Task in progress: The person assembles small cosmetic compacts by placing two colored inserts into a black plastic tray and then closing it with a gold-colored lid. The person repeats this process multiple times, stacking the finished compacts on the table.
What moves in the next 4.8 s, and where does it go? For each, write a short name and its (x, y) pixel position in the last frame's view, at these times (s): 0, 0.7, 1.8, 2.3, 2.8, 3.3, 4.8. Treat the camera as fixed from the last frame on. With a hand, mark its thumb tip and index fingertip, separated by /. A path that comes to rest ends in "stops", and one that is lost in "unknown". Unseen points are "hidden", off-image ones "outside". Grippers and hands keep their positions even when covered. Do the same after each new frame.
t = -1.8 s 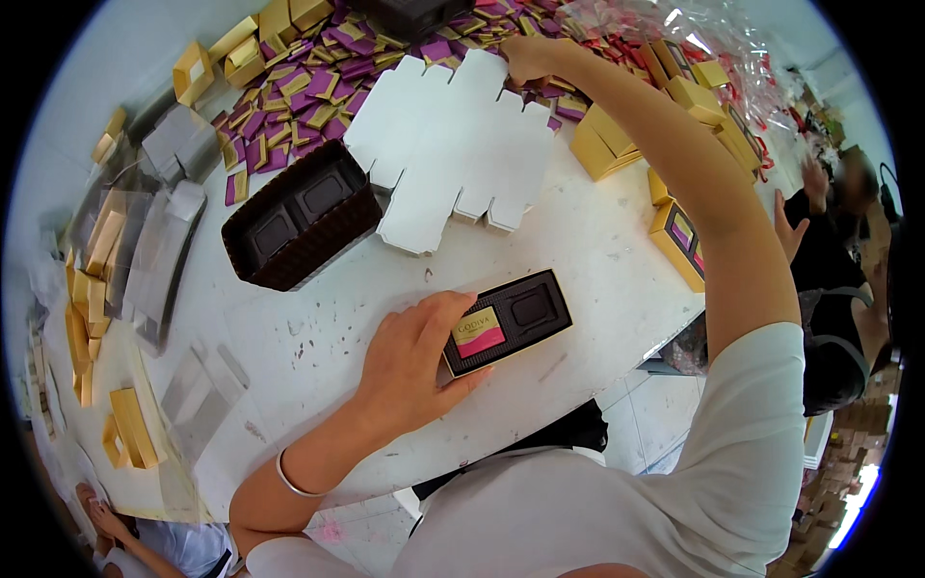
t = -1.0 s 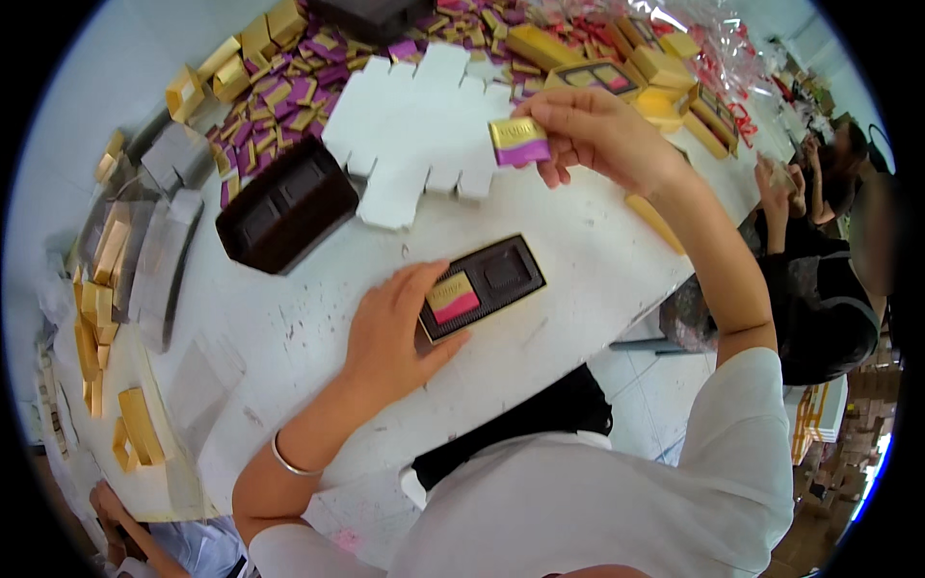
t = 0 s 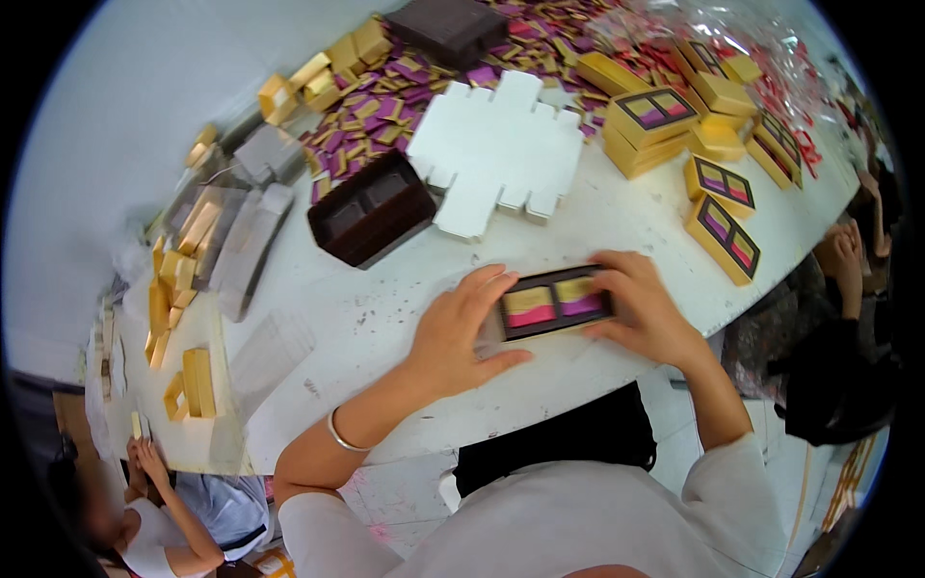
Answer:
gold box with black tray and pink insert: (556, 302) (698, 217) (706, 221) stops
purple and gold square insert: (578, 296) hidden (722, 235) stops
gold box base: (198, 383) (193, 369) (481, 317) (473, 330) (441, 342) (423, 362) (469, 349)
black plastic tray: hidden hidden hidden hidden (276, 149) (483, 332) (473, 337)
left hand: (517, 349)/(509, 278) (206, 355)/(181, 347) (468, 358)/(443, 307) (449, 371)/(425, 306) (433, 368)/(403, 308) (441, 375)/(412, 311) (451, 383)/(439, 308)
right hand: (594, 332)/(601, 283) (715, 254)/(712, 223) (527, 353)/(507, 306) (382, 220)/(390, 214) (339, 214)/(345, 201) (470, 296)/(488, 279) (532, 404)/(512, 332)

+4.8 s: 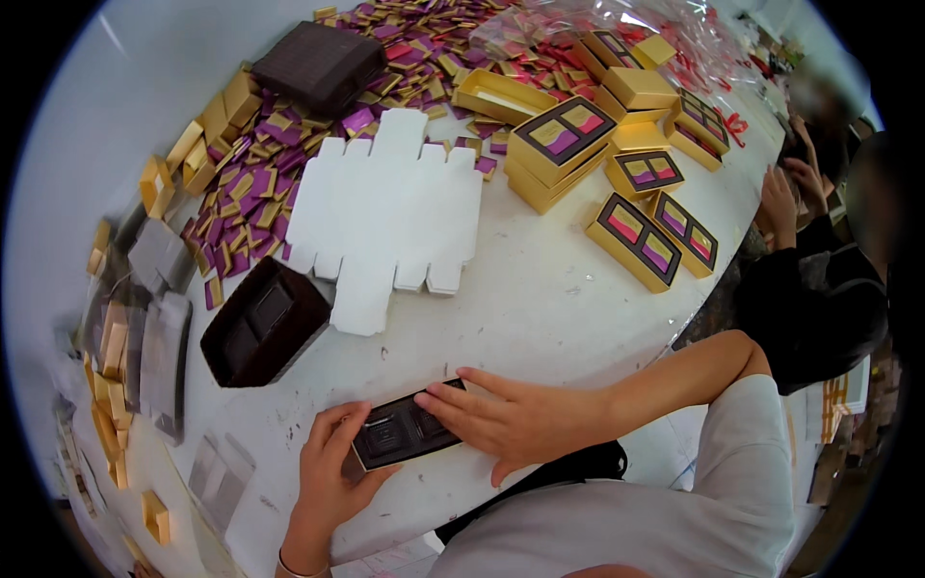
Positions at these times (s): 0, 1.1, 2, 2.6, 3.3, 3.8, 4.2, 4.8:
gold box base: (409, 429) (432, 419) (439, 410) (439, 419) (429, 447) (412, 426) (496, 390) (503, 388)
black plastic tray: (409, 425) (437, 411) (439, 406) (440, 415) (428, 441) (418, 423) (494, 387) (501, 385)
purple and gold square insert: hidden (456, 210) (399, 434) (414, 438) (398, 463) (385, 444) (473, 408) (480, 407)
pink and gold square insert: hidden hidden hidden hidden hidden (516, 309) (535, 380) (522, 372)
left hand: (401, 470)/(366, 404) (424, 463)/(373, 391) (418, 464)/(385, 405) (429, 472)/(389, 414) (414, 491)/(378, 431) (402, 471)/(371, 420) (484, 444)/(455, 379) (484, 444)/(463, 375)
right hand: (487, 475)/(447, 414) (465, 239)/(446, 194) (419, 489)/(410, 439) (656, 207)/(668, 103) (505, 81)/(515, 73) (538, 307)/(529, 297) (549, 397)/(540, 384) (525, 392)/(521, 368)

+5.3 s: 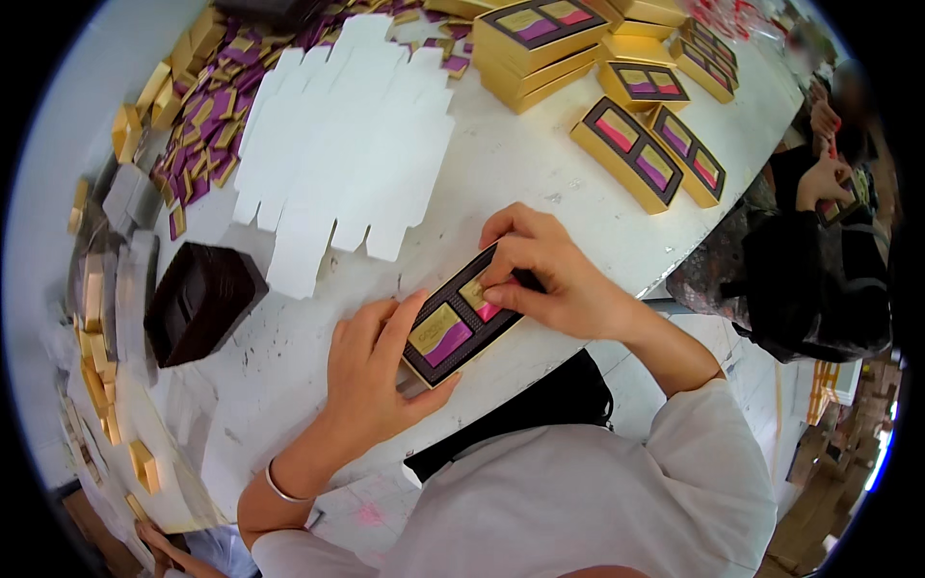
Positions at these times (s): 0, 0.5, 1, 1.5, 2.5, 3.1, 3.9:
gold box base: (465, 316) (746, 134) (665, 127) stops
black plastic tray: (464, 314) (762, 145) (717, 132) (675, 123) stops
purple and gold square insert: (439, 335) (752, 125) hidden hidden (659, 100) stops
pink and gold square insert: (487, 293) (774, 181) hidden hidden (691, 148) stops
gold box base: hidden hidden (154, 475) (154, 475) (365, 327) (420, 299) (420, 313)
black plastic tray: hidden hidden hidden hidden (437, 296) (411, 305) (409, 319)
left hand: (447, 373)/(421, 293) (445, 383)/(422, 315) (479, 407)/(475, 379) (163, 469)/(142, 476) (375, 378)/(323, 320) (401, 361)/(365, 283) (402, 368)/(367, 293)
right hand: (489, 300)/(500, 282) (720, 193)/(750, 160) (637, 230)/(670, 152) (291, 277)/(226, 260) (423, 220)/(451, 219) (409, 282)/(403, 228) (506, 362)/(452, 302)

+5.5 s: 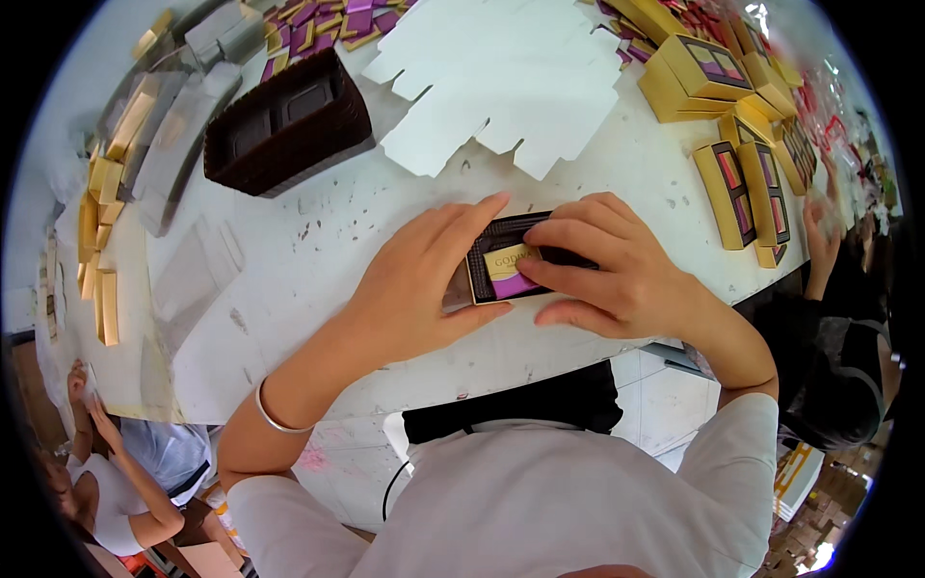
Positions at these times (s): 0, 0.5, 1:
gold box base: (532, 260) (480, 269) (500, 276)
black plastic tray: (532, 256) (487, 264) (508, 270)
purple and gold square insert: (512, 270) (502, 261) (470, 274)
left hand: (500, 306)/(507, 198) (479, 304)/(469, 207) (459, 320)/(461, 220)
right hand: (552, 287)/(538, 265) (528, 224)/(524, 217) (694, 27)/(699, 21)

